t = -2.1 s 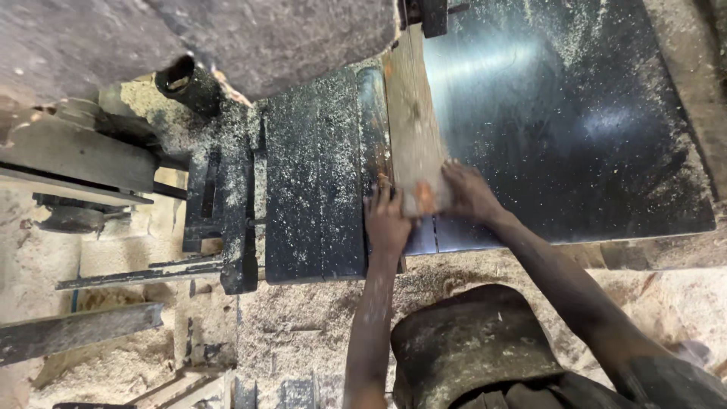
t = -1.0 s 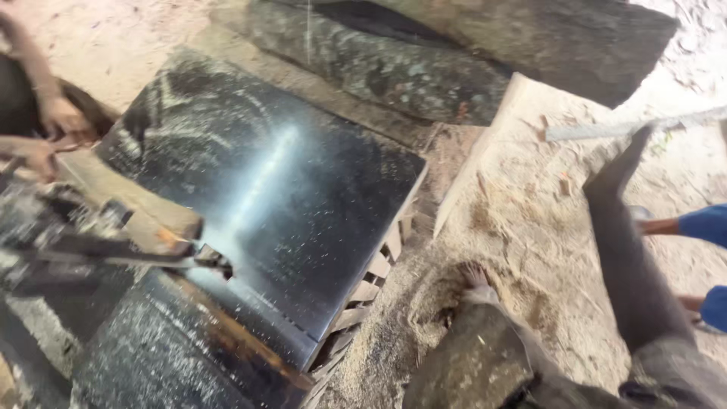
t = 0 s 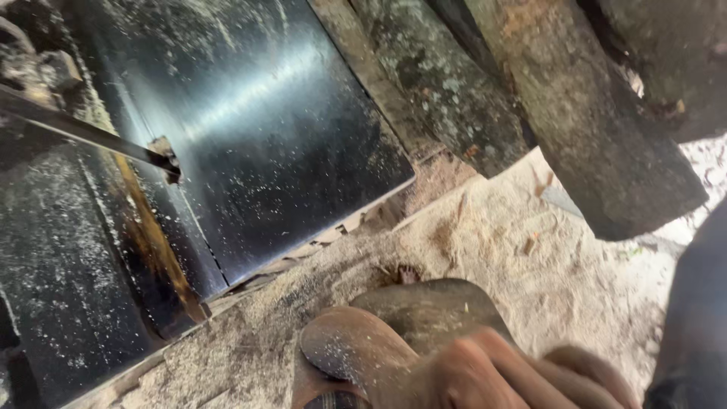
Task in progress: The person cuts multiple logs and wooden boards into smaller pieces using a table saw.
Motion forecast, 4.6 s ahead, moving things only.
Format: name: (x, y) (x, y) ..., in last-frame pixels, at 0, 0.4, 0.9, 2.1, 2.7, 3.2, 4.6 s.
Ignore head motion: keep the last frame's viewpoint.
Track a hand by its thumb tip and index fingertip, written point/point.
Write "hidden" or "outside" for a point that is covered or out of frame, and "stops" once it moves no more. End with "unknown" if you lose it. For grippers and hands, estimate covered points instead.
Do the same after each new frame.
notched log with lichen spots: (670, 51) (589, 46) (347, 110) (360, 344) (326, 408) (308, 381) (253, 287)
left hand: (523, 303)/(536, 271) (535, 108)/(511, 61) (420, 189)/(391, 139) outside/(407, 401) outside outside (328, 389)/(323, 357)
right hand: (617, 120)/(647, 114) (620, 129)/(649, 126) (441, 245)/(429, 211) outside/(457, 390) outside outside outside/(365, 339)

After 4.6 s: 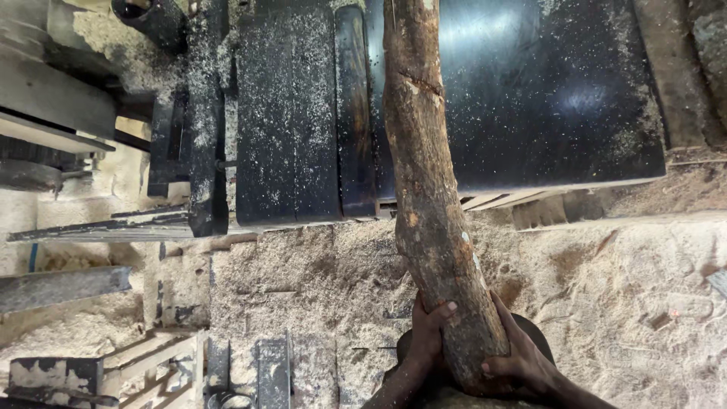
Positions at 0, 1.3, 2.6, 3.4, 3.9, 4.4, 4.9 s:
notched log with lichen spots: (426, 182) (422, 110) (424, 59) (416, 29) (447, 33) (457, 187) (445, 302)
left hand: (450, 306)/(440, 281) (449, 212)/(435, 202) (447, 143)/(425, 131) (423, 168)/(398, 153) (416, 161)/(397, 147) (419, 299)/(449, 273) outside
right hand: (486, 369)/(492, 289) (470, 258)/(479, 197) (456, 146)/(461, 106) (438, 67)/(442, 36) (481, 85)/(475, 49) (503, 298)/(509, 252) outside

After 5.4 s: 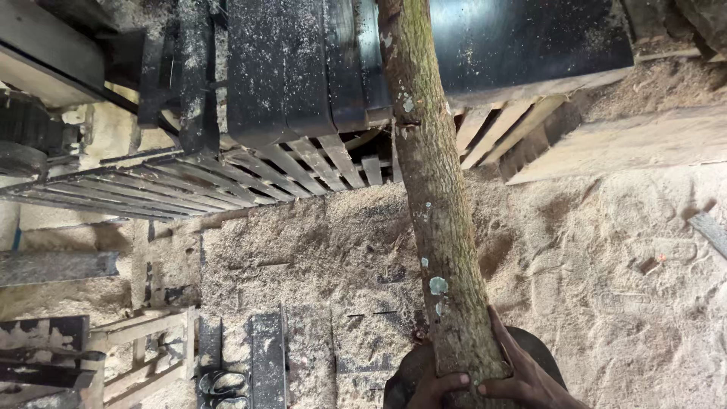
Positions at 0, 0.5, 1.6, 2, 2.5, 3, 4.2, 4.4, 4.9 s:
notched log with lichen spots: (436, 187) (430, 177) (409, 95) (406, 52) (396, 28) outside outside outside outside
left hand: (463, 378)/(459, 335) (456, 370)/(451, 334) (427, 262)/(430, 241) (422, 203)/(429, 198) (411, 150)/(425, 153) (403, 90)/(408, 107) (337, 25)/(323, 27) (323, 53)/(305, 55) (316, 60)/(300, 65)
right hand: (492, 391)/(486, 379) (477, 365)/(475, 316) (448, 250)/(460, 213) (438, 195)/(453, 162) (427, 141)/(442, 111) (421, 87)/(441, 66) outside outside outside

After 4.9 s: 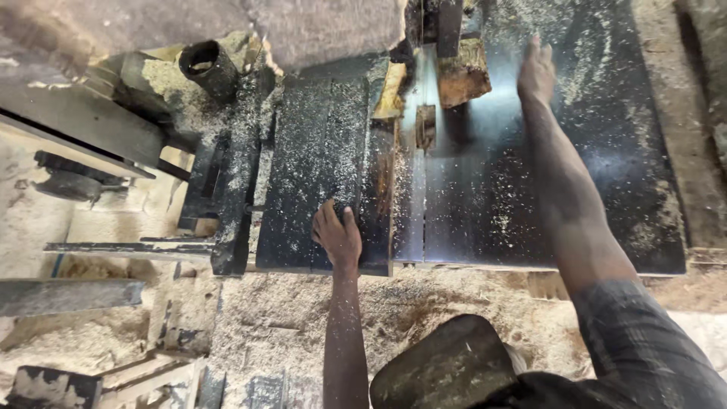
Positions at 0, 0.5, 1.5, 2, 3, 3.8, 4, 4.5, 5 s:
notched log with lichen spots: (462, 66) (462, 66) outside (398, 360) (395, 255) (395, 202) (397, 185) (417, 141) (422, 89)
left hand: (348, 208)/(332, 200) (432, 222)/(418, 207) outside outside outside/(378, 367) (399, 344)/(380, 287) (392, 307)/(379, 267) (401, 219)/(393, 190) (386, 172)/(375, 164)
right hand: (535, 37)/(549, 43) (534, 136)/(560, 121) outside outside outside/(433, 378) (430, 350)/(437, 276) (431, 320)/(439, 254) (446, 228)/(443, 218) (562, 314)/(572, 291)

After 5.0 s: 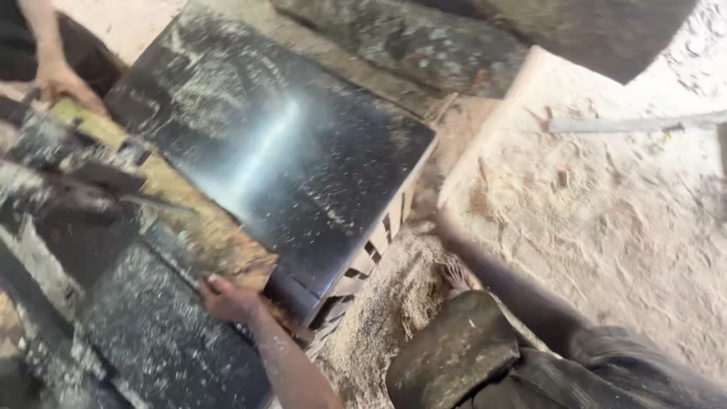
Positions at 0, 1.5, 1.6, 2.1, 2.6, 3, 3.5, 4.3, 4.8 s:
notched log with lichen spots: (176, 199) (191, 80) (191, 80) hidden hidden hidden hidden hidden hidden
curved mossy log with orange scar: hidden (367, 118) (357, 127) (366, 176) (436, 306) (442, 367) (474, 382) (422, 357) (404, 343)
left hand: (211, 277)/(206, 279) (480, 182)/(451, 161) (471, 195)/(430, 182) (441, 258)/(421, 259) outside outside outside outside outside
right hand: (420, 218)/(413, 198) (497, 182)/(481, 178) (477, 189)/(461, 199) (475, 244)/(453, 240) outside/(554, 398) outside outside outside outside

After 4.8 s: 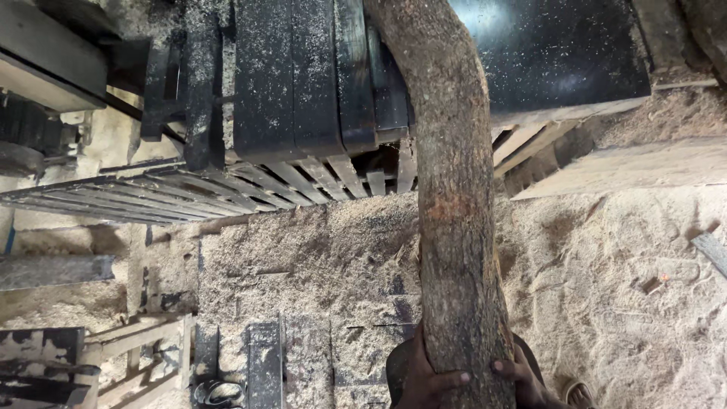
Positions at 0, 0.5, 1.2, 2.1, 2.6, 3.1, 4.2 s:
curved mossy log with orange scar: (456, 199) (449, 167) (434, 36) (462, 274) (444, 251) (438, 213) (423, 117)
left hand: (467, 376)/(434, 308) (455, 325)/(429, 271) (457, 165)/(403, 123) (451, 404)/(478, 389) (447, 400)/(456, 377) (447, 362)/(452, 344) (427, 236)/(442, 229)
right hand: (497, 363)/(476, 326) (488, 320)/(468, 298) (473, 167)/(448, 172) outside outside/(503, 360) outside/(497, 326) (459, 291)/(478, 229)

